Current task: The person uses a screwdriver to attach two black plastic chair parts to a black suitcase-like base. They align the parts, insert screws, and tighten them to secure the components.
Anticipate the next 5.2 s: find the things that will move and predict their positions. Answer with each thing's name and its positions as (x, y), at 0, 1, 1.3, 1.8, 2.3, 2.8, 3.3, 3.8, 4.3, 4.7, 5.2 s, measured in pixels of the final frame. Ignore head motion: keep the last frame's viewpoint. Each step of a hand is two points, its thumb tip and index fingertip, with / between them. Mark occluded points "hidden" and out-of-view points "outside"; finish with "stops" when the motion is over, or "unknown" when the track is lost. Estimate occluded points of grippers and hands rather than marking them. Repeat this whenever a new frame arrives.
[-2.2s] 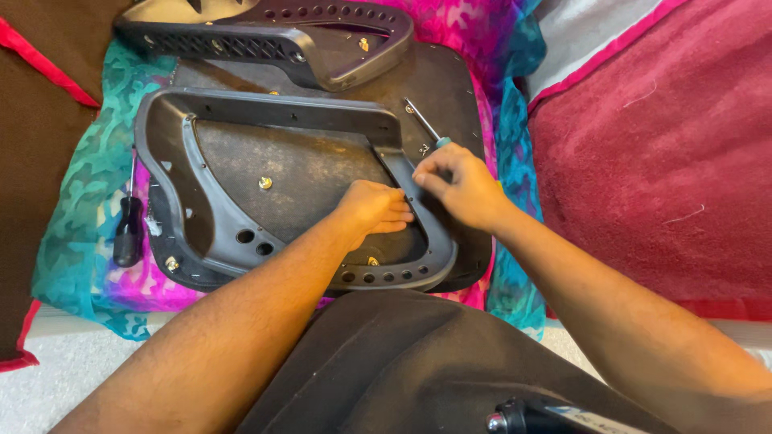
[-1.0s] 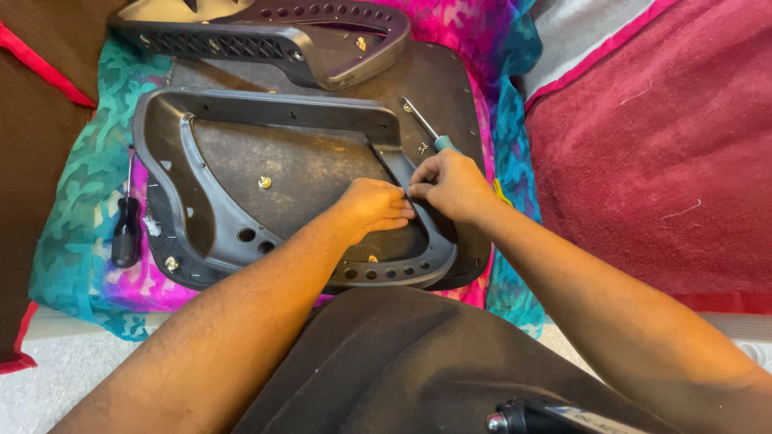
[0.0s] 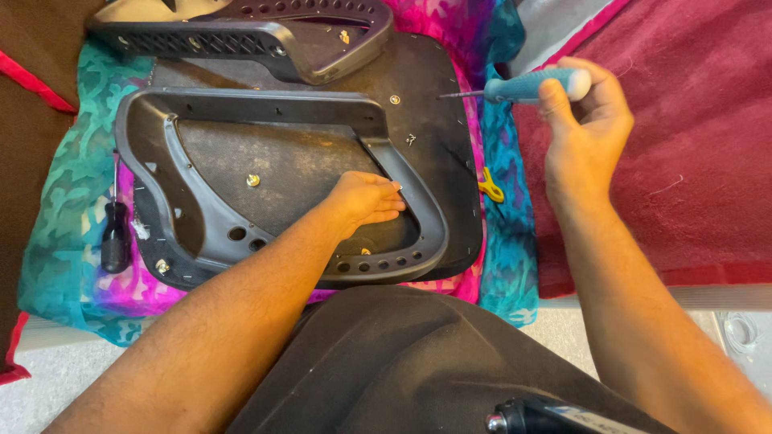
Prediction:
teal-handled screwdriver: (513, 89) (432, 130) (426, 134) (416, 136) (417, 132) (398, 121) (394, 127) (404, 117) (411, 117) (413, 115) (417, 110)
right hand: (543, 83)/(559, 64) (438, 102)/(451, 74) (423, 113)/(444, 71) (409, 132)/(408, 83) (417, 120)/(415, 71) (411, 121)/(417, 67) (406, 120)/(414, 73) (425, 109)/(423, 60) (423, 102)/(430, 61) (421, 98)/(434, 62) (432, 101)/(436, 61)

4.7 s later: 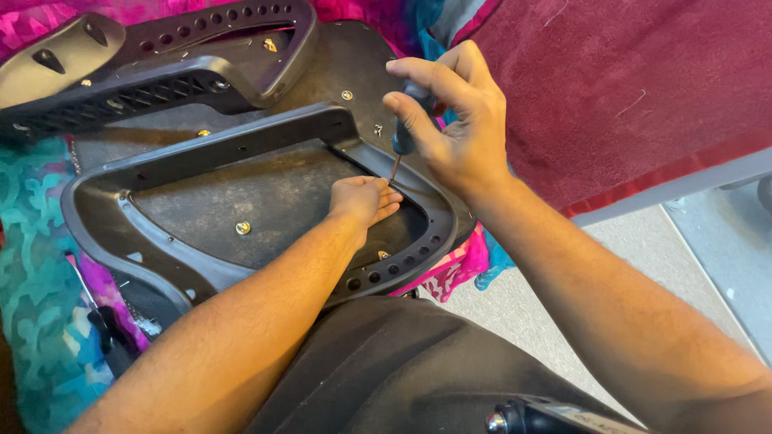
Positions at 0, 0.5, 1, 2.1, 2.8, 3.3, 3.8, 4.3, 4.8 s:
teal-handled screwdriver: (404, 133) (408, 131) (418, 126) (407, 126) (399, 131) (385, 126) (384, 125) (372, 123) (374, 123)
right hand: (395, 103)/(397, 62) (409, 103)/(402, 62) (415, 100)/(418, 56) (403, 99)/(406, 54) (406, 112)/(393, 54) (377, 117)/(367, 70) (386, 108)/(368, 56) (376, 120)/(357, 66) (377, 120)/(359, 63)

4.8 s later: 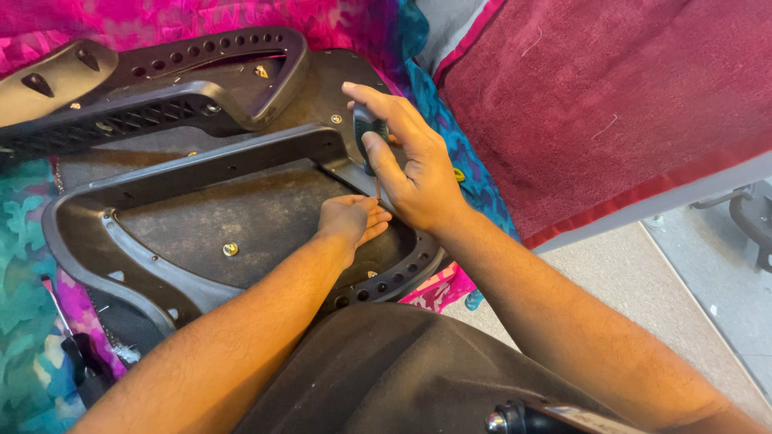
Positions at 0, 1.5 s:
right hand: (370, 141)/(353, 89) (353, 145)/(353, 92)

